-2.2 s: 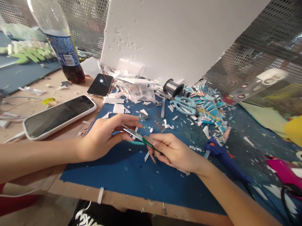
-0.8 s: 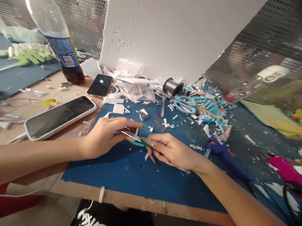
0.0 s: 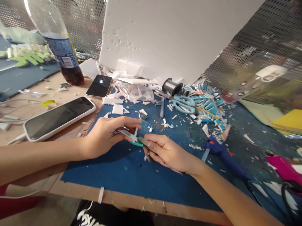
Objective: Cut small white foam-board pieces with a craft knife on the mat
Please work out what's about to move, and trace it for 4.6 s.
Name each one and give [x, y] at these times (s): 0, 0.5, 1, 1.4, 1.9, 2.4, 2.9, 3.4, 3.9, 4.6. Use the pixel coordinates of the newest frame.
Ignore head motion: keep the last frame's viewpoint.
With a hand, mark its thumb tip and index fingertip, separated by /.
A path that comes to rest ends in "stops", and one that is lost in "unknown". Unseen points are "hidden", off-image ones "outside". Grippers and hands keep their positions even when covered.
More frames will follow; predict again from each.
green-handled craft knife: [140, 143] [159, 125] [177, 110] [184, 108] [186, 110] [183, 111] [165, 124] [158, 128] [162, 124] [160, 121]
white foam-board piece with three dark windows: [129, 132] [127, 130] [127, 127] [131, 135] [132, 128] [131, 130] [126, 128] [127, 132] [124, 131] [123, 127]
left hand: [127, 131]/[139, 124] [131, 134]/[136, 125] [132, 131]/[137, 119] [134, 139]/[143, 130] [143, 120]/[153, 112] [143, 119]/[155, 111] [127, 136]/[133, 110] [130, 137]/[131, 109] [128, 135]/[126, 113] [128, 137]/[127, 117]
right hand: [142, 139]/[147, 156] [160, 121]/[153, 130] [168, 111]/[169, 119] [172, 110]/[183, 127] [178, 107]/[176, 117] [174, 108]/[173, 120] [148, 135]/[156, 123] [148, 134]/[152, 131] [149, 130]/[158, 130] [148, 130]/[154, 121]

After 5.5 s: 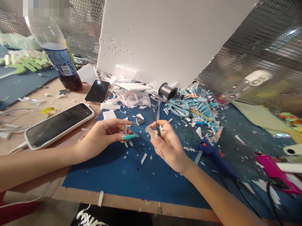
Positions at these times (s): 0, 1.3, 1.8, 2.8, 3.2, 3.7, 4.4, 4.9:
green-handled craft knife: [159, 129] [136, 141] [136, 140] [135, 144] [135, 144] [135, 146] stops
left hand: [129, 137]/[132, 125] [128, 145]/[133, 126] [129, 144]/[132, 126] [131, 145]/[134, 128] [131, 146]/[135, 129] [133, 149]/[137, 132] stops
right hand: [151, 133]/[151, 129] [138, 145]/[134, 142] [138, 145]/[131, 140] [137, 147]/[129, 144] [137, 148]/[130, 144] [137, 150]/[129, 144] [137, 151]/[128, 146] [136, 152]/[127, 146]

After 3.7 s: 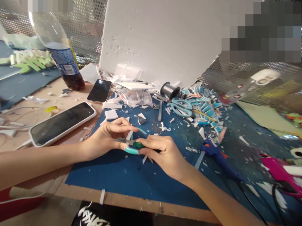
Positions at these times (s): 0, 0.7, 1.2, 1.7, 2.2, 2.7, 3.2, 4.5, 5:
green-handled craft knife: [136, 145] [135, 146] [135, 146] [135, 146] [135, 147] [152, 137] [145, 146] [144, 147] [164, 128]
white foam-board piece with three dark windows: [128, 137] [128, 138] [128, 138] [127, 138] [127, 138] [123, 136] [124, 135] [123, 135] [123, 131]
left hand: [134, 149]/[139, 131] [134, 150]/[140, 132] [133, 149]/[139, 132] [132, 152]/[138, 133] [132, 152]/[137, 133] [132, 145]/[137, 130] [132, 137]/[134, 130] [128, 133]/[134, 127] [127, 130]/[134, 124]
right hand: [139, 149]/[131, 143] [138, 150]/[130, 145] [138, 152]/[128, 146] [138, 153]/[128, 146] [137, 152]/[128, 147] [144, 147]/[138, 145] [137, 152]/[130, 145] [139, 149]/[131, 142] [152, 126]/[161, 139]

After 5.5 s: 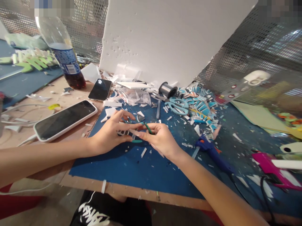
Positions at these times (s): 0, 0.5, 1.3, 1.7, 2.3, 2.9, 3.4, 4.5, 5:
green-handled craft knife: [148, 127] [149, 126] [157, 117] [158, 117] [158, 117] [157, 116] [150, 116] [152, 115] [159, 111]
left hand: [132, 134]/[142, 126] [134, 135]/[136, 115] [139, 131]/[137, 123] [140, 125]/[139, 124] [143, 128]/[141, 121] [142, 124]/[145, 122] [143, 124]/[141, 125] [134, 141]/[130, 119] [132, 137]/[128, 124]
right hand: [135, 134]/[133, 131] [137, 129]/[139, 131] [144, 120]/[150, 124] [146, 119]/[149, 123] [148, 117]/[149, 123] [150, 114]/[154, 125] [145, 118]/[151, 124] [144, 118]/[153, 120] [155, 113]/[158, 115]

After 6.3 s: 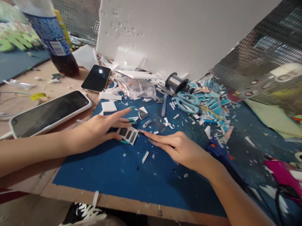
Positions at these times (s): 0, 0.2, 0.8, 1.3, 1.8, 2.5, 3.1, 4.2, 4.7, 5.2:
green-handled craft knife: [151, 137] [151, 138] [150, 137] [150, 138] [149, 138] [149, 138] [152, 139] [147, 144] [146, 144] [144, 144]
left hand: [124, 133]/[134, 108] [122, 132]/[135, 111] [125, 135]/[134, 116] [123, 135]/[133, 116] [122, 134]/[135, 115] stops
right hand: [157, 142]/[143, 132] [156, 142]/[143, 131] [156, 142]/[142, 132] [157, 141]/[142, 132] [158, 142]/[140, 132] [162, 142]/[140, 131] [170, 143]/[148, 135] [160, 149]/[138, 140] [159, 150]/[137, 139] [158, 148]/[135, 139]

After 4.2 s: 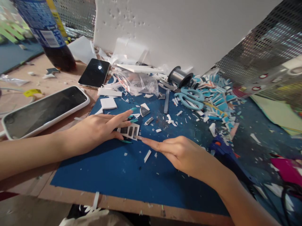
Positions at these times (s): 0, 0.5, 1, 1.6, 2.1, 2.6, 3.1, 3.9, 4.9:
green-handled craft knife: [149, 143] [149, 143] [146, 143] [149, 142] [156, 139] [156, 141] [156, 134] [148, 134] [145, 133]
white foam-board piece with three dark windows: [129, 131] [129, 131] [129, 131] [129, 131] [129, 131] [125, 141] [130, 139] stops
left hand: [123, 135]/[137, 111] [124, 134]/[138, 111] [124, 135]/[137, 111] [122, 134]/[136, 113] [124, 137]/[136, 110] [121, 152]/[133, 111] [128, 169]/[137, 121] [111, 204]/[151, 167] [110, 204]/[149, 162]
right hand: [163, 147]/[140, 138] [162, 148]/[138, 137] [161, 147]/[137, 137] [167, 145]/[141, 139] [169, 142]/[149, 135] [164, 146]/[148, 136] [164, 140]/[148, 127] [154, 138]/[137, 129] [161, 136]/[137, 128]

